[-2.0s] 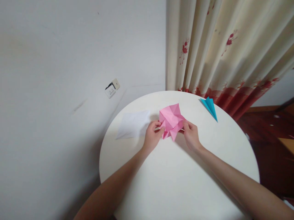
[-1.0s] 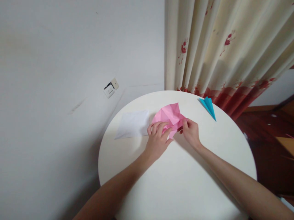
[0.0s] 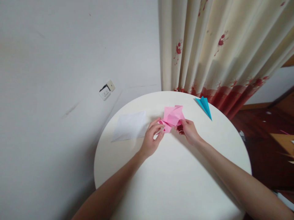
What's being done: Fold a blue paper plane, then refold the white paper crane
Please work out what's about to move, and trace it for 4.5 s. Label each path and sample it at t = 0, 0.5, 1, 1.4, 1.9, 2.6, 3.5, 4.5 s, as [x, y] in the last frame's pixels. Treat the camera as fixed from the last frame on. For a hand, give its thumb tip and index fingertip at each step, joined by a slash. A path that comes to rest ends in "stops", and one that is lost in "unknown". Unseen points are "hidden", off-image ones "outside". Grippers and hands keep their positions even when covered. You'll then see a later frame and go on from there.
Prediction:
pink origami paper: [173, 117] [169, 118] [166, 120] [166, 120] [163, 118] [154, 120] [167, 118] [159, 116]
left hand: [163, 131]/[165, 126] [158, 126]/[159, 122] [159, 130]/[157, 124] [163, 132]/[156, 122] [158, 131]/[155, 120] [153, 126]/[145, 116] [155, 129]/[153, 115] [149, 127]/[145, 114]
right hand: [179, 121]/[177, 124] [177, 122]/[176, 126] [176, 122]/[175, 127] [172, 124]/[173, 124] [174, 127]/[174, 122] [167, 130]/[168, 131] [182, 115]/[181, 118] [178, 119]/[180, 122]

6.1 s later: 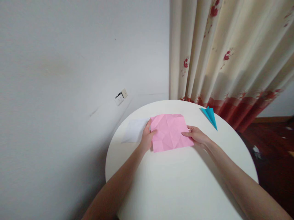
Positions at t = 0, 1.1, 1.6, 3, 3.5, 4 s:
pink origami paper: [170, 132] [172, 133] [157, 127] [138, 128] stops
blue origami paper: [210, 116] [210, 116] [210, 116] [209, 113] [178, 118] [172, 135]
left hand: [158, 130]/[151, 119] [155, 126]/[157, 123] [147, 125]/[142, 114] [146, 125]/[142, 120] [172, 135]/[173, 125] [168, 135]/[168, 136]
right hand: [182, 134]/[180, 129] [181, 133]/[181, 128] [178, 137]/[180, 127] [206, 124]/[207, 122] [184, 128]/[182, 125] [173, 139]/[173, 133]

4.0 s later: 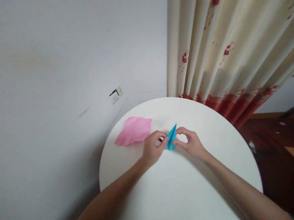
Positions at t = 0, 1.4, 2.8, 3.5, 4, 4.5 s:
blue origami paper: [171, 138] [175, 144] [174, 139] [173, 141] [173, 144] [173, 147]
left hand: [167, 137]/[167, 138] [166, 138]/[169, 131] [160, 137]/[164, 136] [163, 132]/[164, 132] [161, 132]/[162, 132] [155, 129]/[159, 129]
right hand: [173, 142]/[172, 135] [178, 133]/[175, 133] [186, 133]/[180, 128] [181, 131]/[179, 130] [183, 134]/[173, 129] [179, 130]/[179, 129]

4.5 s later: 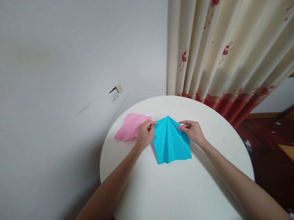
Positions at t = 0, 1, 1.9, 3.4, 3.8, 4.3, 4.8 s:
blue origami paper: [172, 141] [174, 142] [176, 155] [175, 151] [176, 149] [176, 150] [177, 153]
left hand: [154, 125]/[158, 125] [159, 125]/[158, 119] [160, 167]/[166, 168] [170, 170]/[172, 172] [175, 175]/[177, 173] [173, 176]/[174, 172] [167, 170]/[166, 168]
right hand: [177, 127]/[178, 126] [185, 118]/[186, 120] unknown

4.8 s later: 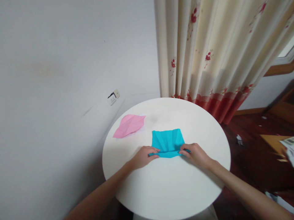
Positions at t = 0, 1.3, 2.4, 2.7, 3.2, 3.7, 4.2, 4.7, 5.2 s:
blue origami paper: [168, 144] [161, 150] [149, 137] [129, 120] [129, 127] [128, 127] [126, 127] stops
left hand: [159, 157]/[159, 157] [146, 136]/[152, 136] [138, 144]/[133, 124] [119, 123]/[119, 110] [134, 125]/[135, 119] [140, 127]/[138, 120] [142, 127]/[141, 120] [166, 136]/[166, 130] [145, 131]/[144, 120]
right hand: [179, 151]/[180, 154] [175, 132]/[180, 120] [162, 134]/[164, 117] [139, 118]/[143, 104] [137, 126]/[136, 117] [141, 123]/[143, 123] [148, 121]/[148, 121] [175, 125]/[172, 121] [173, 128]/[170, 124]

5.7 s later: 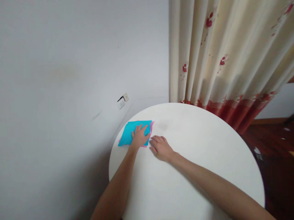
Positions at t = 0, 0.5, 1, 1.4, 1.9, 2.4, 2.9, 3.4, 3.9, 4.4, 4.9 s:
white creased paper sheet: hidden [153, 131] [172, 137] [174, 135] [173, 137] [172, 138] [176, 138] stops
left hand: [149, 134]/[147, 126] [150, 135]/[148, 127] [153, 131]/[151, 126] [173, 138]/[174, 132] [169, 138]/[170, 132] [168, 136]/[167, 130] [165, 133]/[165, 128] [167, 136]/[168, 130] stops
right hand: [152, 148]/[150, 142] [155, 154]/[154, 144] [191, 143]/[187, 141] [185, 132]/[178, 129] [188, 132]/[183, 129] [181, 137]/[176, 132] [192, 129]/[188, 127] [193, 130]/[189, 128] [192, 131]/[189, 129] [192, 130]/[188, 129] [193, 127]/[191, 127]

